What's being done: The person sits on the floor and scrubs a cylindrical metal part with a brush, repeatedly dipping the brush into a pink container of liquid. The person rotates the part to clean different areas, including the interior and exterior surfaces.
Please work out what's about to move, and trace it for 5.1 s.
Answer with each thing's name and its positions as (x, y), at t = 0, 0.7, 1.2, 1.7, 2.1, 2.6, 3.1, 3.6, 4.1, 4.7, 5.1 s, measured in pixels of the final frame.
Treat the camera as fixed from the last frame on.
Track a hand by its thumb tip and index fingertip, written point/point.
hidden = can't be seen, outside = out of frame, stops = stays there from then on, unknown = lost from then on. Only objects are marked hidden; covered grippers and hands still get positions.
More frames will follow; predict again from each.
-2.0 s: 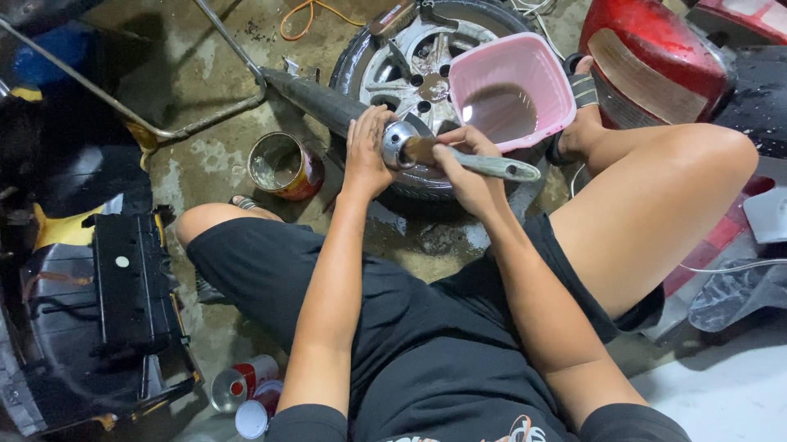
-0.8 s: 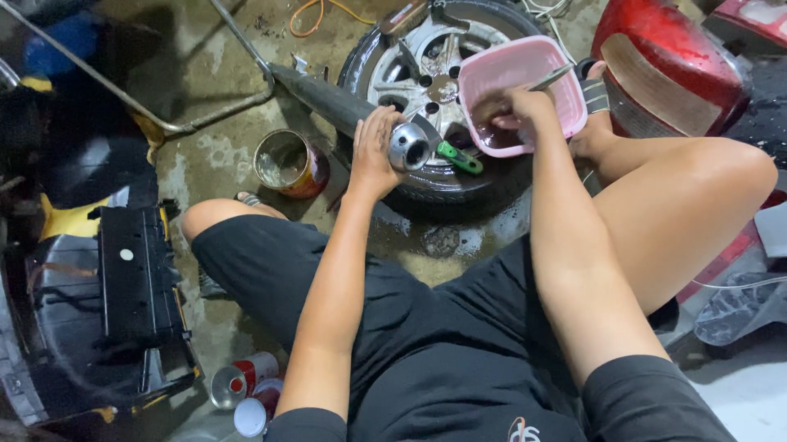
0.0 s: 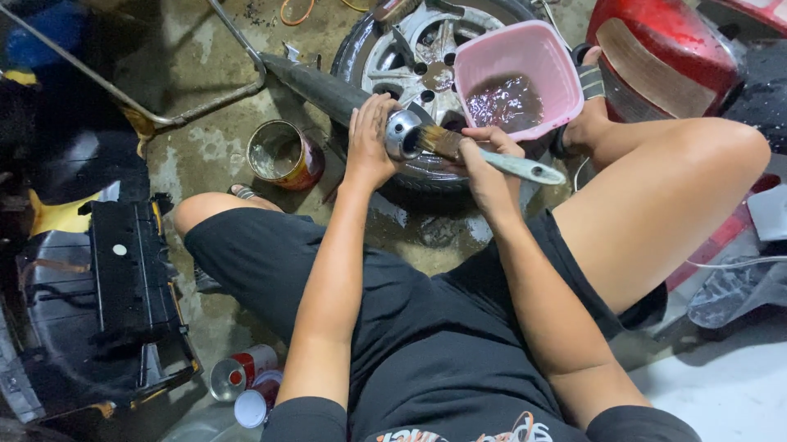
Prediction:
paintbrush with grey-green handle: (489, 157) (480, 157) (477, 158) (478, 155) (476, 155) (474, 152) (480, 150) (470, 153) (461, 164) (466, 159) (471, 154)
right hand: (459, 143)/(459, 133) (456, 142)/(451, 128) (439, 150)/(436, 140) (450, 137)/(444, 127) (435, 145)/(430, 136) (449, 140)/(440, 129) (447, 135)/(441, 123) (439, 146)/(431, 137) (440, 158)/(431, 147) (444, 150)/(436, 142) (449, 142)/(441, 130)

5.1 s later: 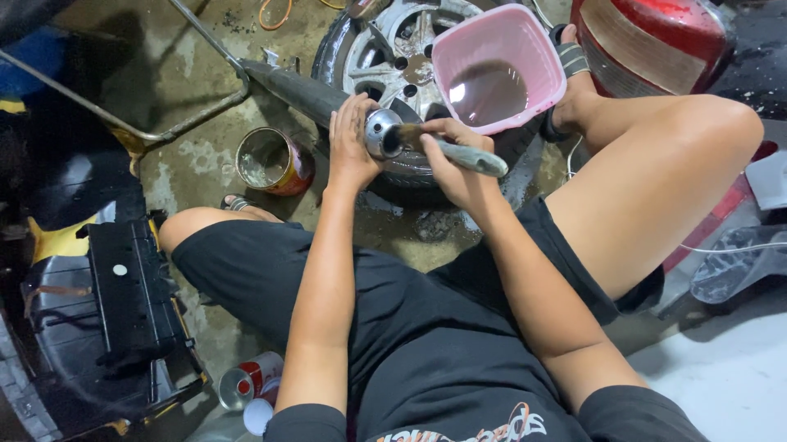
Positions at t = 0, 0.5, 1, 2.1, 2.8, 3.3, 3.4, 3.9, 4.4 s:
paintbrush with grey-green handle: (450, 149) (444, 155) (456, 153) (450, 158) (447, 159) (450, 162) (462, 151) (445, 166) (459, 152)
right hand: (426, 138)/(417, 127) (421, 147)/(414, 139) (427, 133)/(419, 123) (420, 140)/(414, 136) (419, 143)/(413, 133) (414, 146)/(411, 140) (435, 129)/(432, 118) (413, 150)/(410, 143) (418, 136)/(415, 131)

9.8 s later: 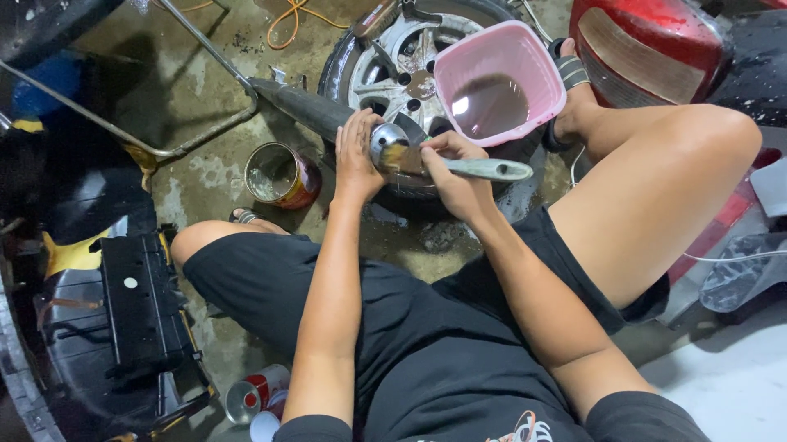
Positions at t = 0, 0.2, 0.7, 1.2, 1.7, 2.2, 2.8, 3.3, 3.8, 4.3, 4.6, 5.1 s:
right hand: (424, 152)/(418, 145) (412, 161)/(407, 157) (412, 156)/(409, 154) (427, 139)/(422, 138) (423, 140)/(419, 136) (416, 150)/(414, 145) (413, 144)/(410, 142) (409, 159)/(407, 156) (417, 152)/(415, 148) (424, 150)/(417, 149) stops

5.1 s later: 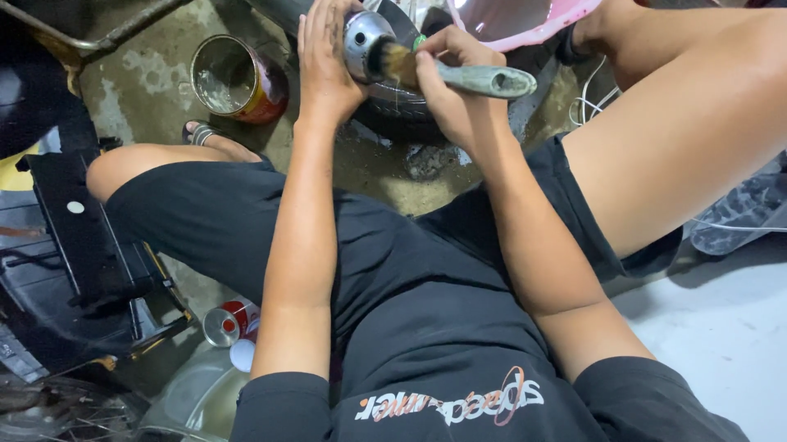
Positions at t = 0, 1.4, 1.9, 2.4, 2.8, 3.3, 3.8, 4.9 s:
dark exhaust muffler with chrome tip: (299, 10) (308, 15) (273, 3) (263, 6) (261, 13) (278, 12) (298, 9) outside
paintbrush with grey-green handle: (455, 75) hidden outside outside (395, 52) hidden hidden outside
left hand: (378, 66)/(354, 8) (380, 68)/(353, 6) (324, 19)/outside (313, 15)/outside (322, 25)/outside (327, 23)/outside (345, 30)/outside (371, 57)/outside

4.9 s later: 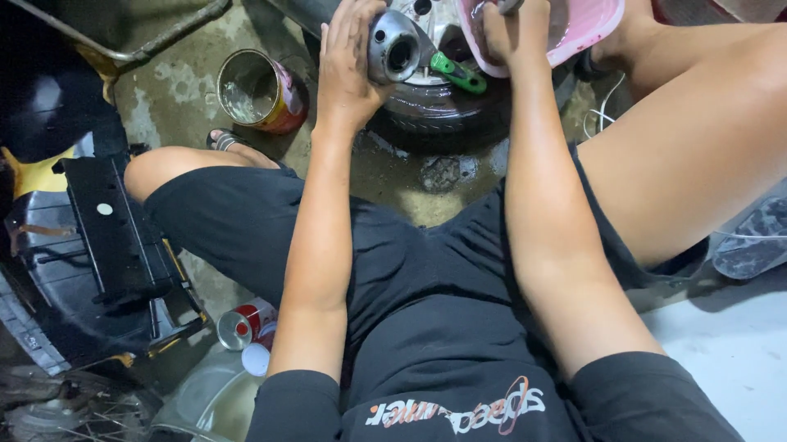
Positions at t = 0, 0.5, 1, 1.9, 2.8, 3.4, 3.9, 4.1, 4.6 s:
paintbrush with grey-green handle: (504, 9) (467, 81) (462, 83) (467, 79) (482, 68) (474, 73) (460, 72) (466, 64) (470, 59)
left hand: (388, 69)/(382, 8) (394, 64)/(384, 8) (390, 71)/(386, 10) (388, 67)/(385, 10) (390, 70)/(385, 13) (383, 72)/(385, 14) (376, 73)/(381, 15) stops
right hand: outside/(496, 11) (438, 55)/(430, 42) (431, 61)/(420, 53) (431, 60)/(421, 53) (443, 47)/(435, 46) (438, 55)/(431, 56) (426, 54)/(419, 61) (435, 43)/(426, 47) (436, 38)/(429, 45)

